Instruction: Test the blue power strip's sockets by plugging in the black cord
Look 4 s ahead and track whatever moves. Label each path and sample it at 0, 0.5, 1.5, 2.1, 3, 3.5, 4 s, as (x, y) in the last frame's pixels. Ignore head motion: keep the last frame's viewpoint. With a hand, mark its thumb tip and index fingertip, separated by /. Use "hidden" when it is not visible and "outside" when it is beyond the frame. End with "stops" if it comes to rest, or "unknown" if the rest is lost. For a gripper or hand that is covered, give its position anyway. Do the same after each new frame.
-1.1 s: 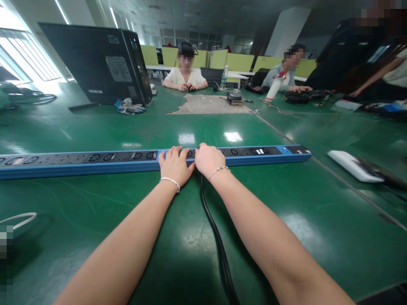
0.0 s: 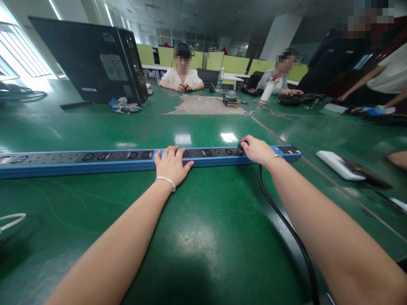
black power cord with plug: (243, 147) (242, 148) (241, 152) (260, 130) (270, 148) stops
right hand: (242, 144)/(241, 145) (240, 145)/(240, 145) (238, 148)/(238, 148) (260, 129)/(260, 130) (270, 144)/(271, 146) (266, 146)/(268, 147) (267, 146)/(269, 147)

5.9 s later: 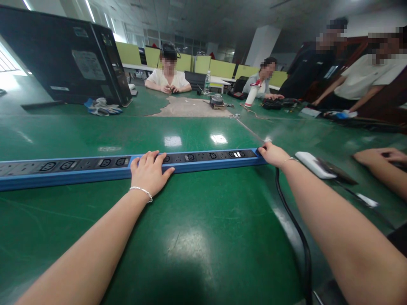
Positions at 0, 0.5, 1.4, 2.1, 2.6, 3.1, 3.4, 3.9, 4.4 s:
black power cord with plug: (262, 151) (264, 150) (254, 150) (254, 151) (254, 152) (254, 152) (254, 150) (252, 140) (226, 150)
right hand: (259, 148)/(261, 149) (259, 148)/(262, 149) (253, 146)/(255, 147) (254, 146)/(255, 149) (250, 149)/(253, 149) (252, 147)/(254, 151) (253, 147)/(255, 149) (255, 137)/(255, 140) (226, 147)/(226, 148)

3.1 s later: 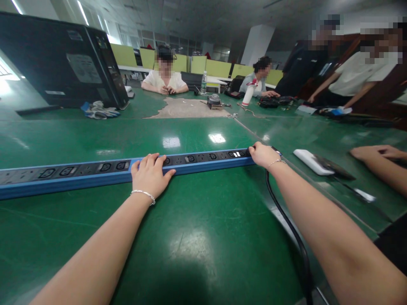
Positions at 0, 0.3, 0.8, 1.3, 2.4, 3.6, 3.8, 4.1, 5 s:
black power cord with plug: (252, 152) (253, 150) (250, 140) (226, 151) (225, 153) (180, 155) (180, 156) stops
left hand: (172, 169)/(165, 157) (172, 169)/(165, 157) (173, 169)/(165, 157) (173, 169)/(166, 157) (173, 169)/(166, 157) (173, 170)/(166, 157) (173, 170)/(166, 157) (173, 170)/(167, 157) (131, 174)/(123, 160)
right hand: (250, 147)/(252, 150) (252, 146)/(253, 149) (253, 137)/(253, 140) (225, 147)/(225, 149) (223, 151)/(224, 152) (178, 151)/(179, 152) (179, 151)/(179, 152) (177, 155)/(177, 153) (178, 155)/(178, 155)

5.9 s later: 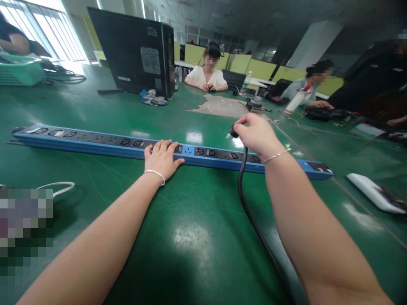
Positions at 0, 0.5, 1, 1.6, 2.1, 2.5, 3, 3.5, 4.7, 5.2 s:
black power cord with plug: (235, 131) (192, 145) (190, 148) (189, 149) (189, 153) (186, 155) (187, 153) (186, 155) (145, 143) (146, 144)
left hand: (183, 157)/(177, 143) (182, 158)/(178, 144) (182, 158)/(178, 143) (178, 157)/(177, 143) (195, 149)/(193, 144) (195, 146)/(194, 145) (192, 147)/(190, 146) (196, 140)/(190, 141) (153, 140)/(147, 137) (154, 141)/(148, 138)
right hand: (237, 126)/(236, 127) (189, 141)/(190, 140) (187, 143)/(188, 141) (194, 142)/(193, 147) (227, 163)/(224, 154) (225, 168)/(224, 152) stops

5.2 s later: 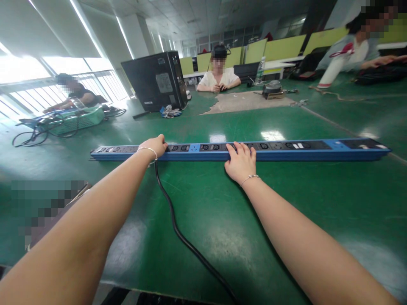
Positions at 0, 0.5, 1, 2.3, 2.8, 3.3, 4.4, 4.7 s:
black power cord with plug: (162, 148) (162, 148) (180, 140) (191, 148) (192, 148) (192, 147) (192, 154) (189, 141)
left hand: (167, 145)/(164, 144) (166, 145)/(163, 144) (181, 137)/(180, 137) (197, 142)/(193, 144) (186, 146)/(187, 142) (194, 151)/(192, 142) (190, 156)/(192, 146) (191, 156)/(192, 147)

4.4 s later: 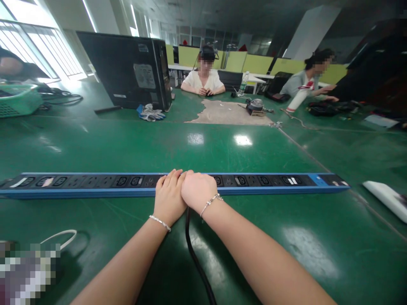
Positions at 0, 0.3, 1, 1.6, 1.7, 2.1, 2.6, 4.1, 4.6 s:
black power cord with plug: (189, 186) (191, 177) (237, 177) (233, 178) (233, 178) (233, 178) (231, 183) (260, 151) (285, 178)
left hand: (186, 188)/(188, 174) (188, 188)/(188, 175) (195, 190)/(188, 174) (196, 190)/(188, 174) (196, 190)/(188, 174) (195, 190)/(187, 174) (196, 190)/(188, 174) (197, 194)/(206, 181) (197, 194)/(207, 182)
right hand: (188, 182)/(187, 183) (188, 167)/(189, 166) (237, 175)/(236, 174) (231, 175)/(233, 174) (230, 175)/(233, 174) (231, 174)/(233, 174) (229, 178)/(230, 176) (259, 153)/(261, 151) (287, 176)/(287, 178)

